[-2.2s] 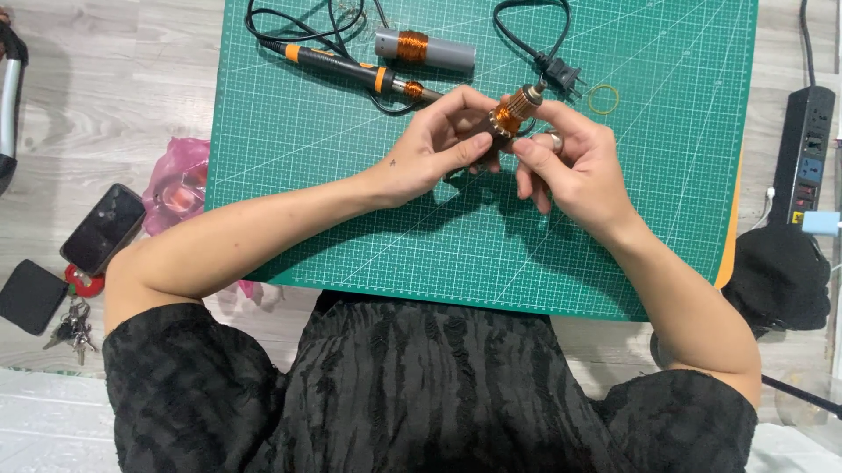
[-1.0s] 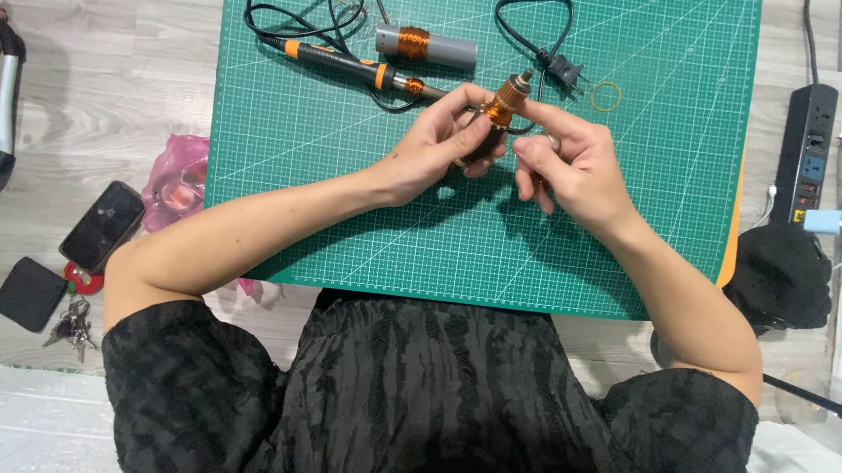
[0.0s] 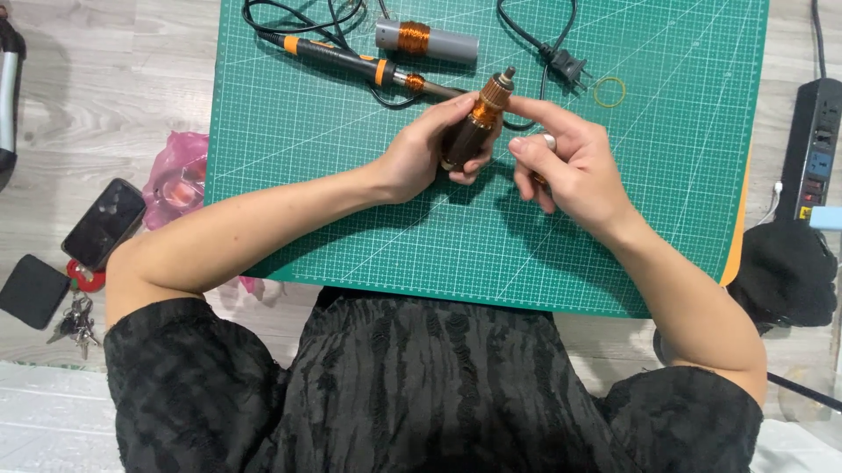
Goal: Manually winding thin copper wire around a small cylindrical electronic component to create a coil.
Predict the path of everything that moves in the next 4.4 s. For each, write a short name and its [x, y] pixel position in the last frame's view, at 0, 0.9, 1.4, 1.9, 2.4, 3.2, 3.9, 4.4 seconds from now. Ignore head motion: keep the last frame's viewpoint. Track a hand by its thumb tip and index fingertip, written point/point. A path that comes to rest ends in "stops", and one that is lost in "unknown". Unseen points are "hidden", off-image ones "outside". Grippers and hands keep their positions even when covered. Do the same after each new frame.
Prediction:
motor armature with copper windings: [478, 124] [476, 139] [472, 140] [466, 140] [471, 156] [470, 160] [500, 119] [499, 118]
left hand: [469, 98]/[502, 122] [471, 100]/[488, 123] [466, 124]/[475, 124] [463, 120]/[468, 123] [468, 139]/[480, 124] [469, 110]/[495, 107] [495, 143]/[494, 124] [498, 140]/[506, 121]
right hand: [515, 146]/[498, 97] [513, 151]/[493, 100] [505, 157]/[492, 109] [506, 148]/[508, 141] [508, 148]/[496, 121] [496, 161]/[477, 136] [543, 116]/[524, 89] [537, 114]/[524, 86]

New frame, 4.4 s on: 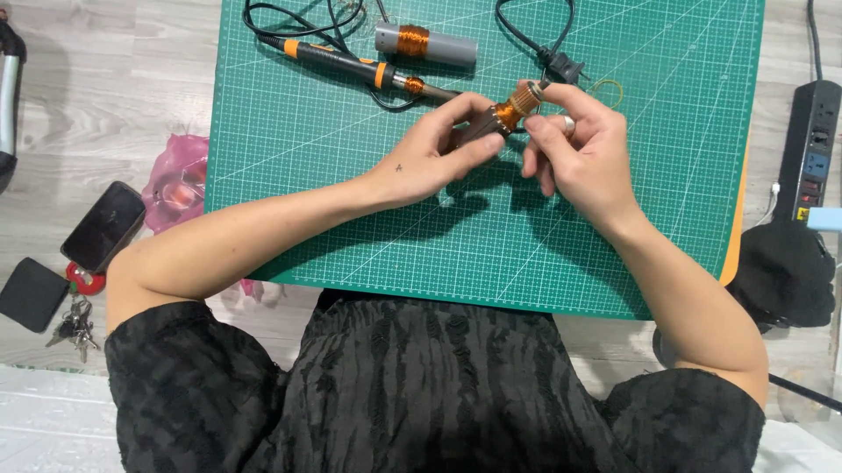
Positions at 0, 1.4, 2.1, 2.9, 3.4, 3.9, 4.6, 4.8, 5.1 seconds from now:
motor armature with copper windings: [496, 121] [510, 140] [499, 131] [495, 127] [495, 128] [493, 130] [484, 128] [482, 119] [486, 110]
left hand: [496, 142]/[504, 124] [571, 438]/[607, 465] [465, 200]/[473, 205] [480, 226]/[481, 224] [557, 469]/[547, 452] unknown
right hand: [533, 117]/[521, 89] [544, 122]/[532, 102] [534, 110]/[520, 92] [534, 102]/[522, 81] [531, 105]/[518, 84] [528, 109]/[511, 93] [524, 105]/[511, 83] [528, 107]/[508, 80] [528, 103]/[512, 95]

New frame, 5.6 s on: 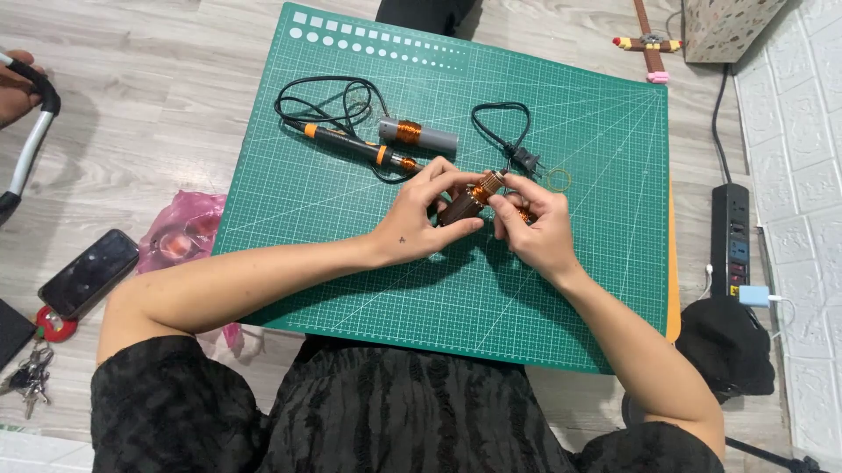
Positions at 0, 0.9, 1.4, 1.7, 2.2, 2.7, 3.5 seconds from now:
motor armature with copper windings: [468, 202] [453, 194] [445, 184] [436, 178] [436, 178] [435, 175] [463, 233]
small bundle of thin copper wire: [524, 214] [512, 210] [530, 189] [542, 179] [549, 180] [556, 181] hidden
left hand: [477, 221]/[483, 178] [472, 193]/[480, 189] [448, 169]/[464, 177] [436, 160]/[454, 166] [436, 157]/[453, 165] [433, 154]/[450, 162] [485, 243]/[488, 230]
right hand: [497, 195]/[490, 175] [485, 202]/[481, 195] [511, 184]/[508, 171] [516, 173]/[513, 172] [536, 176]/[540, 166] [531, 177]/[536, 170] [558, 153]/[552, 146]

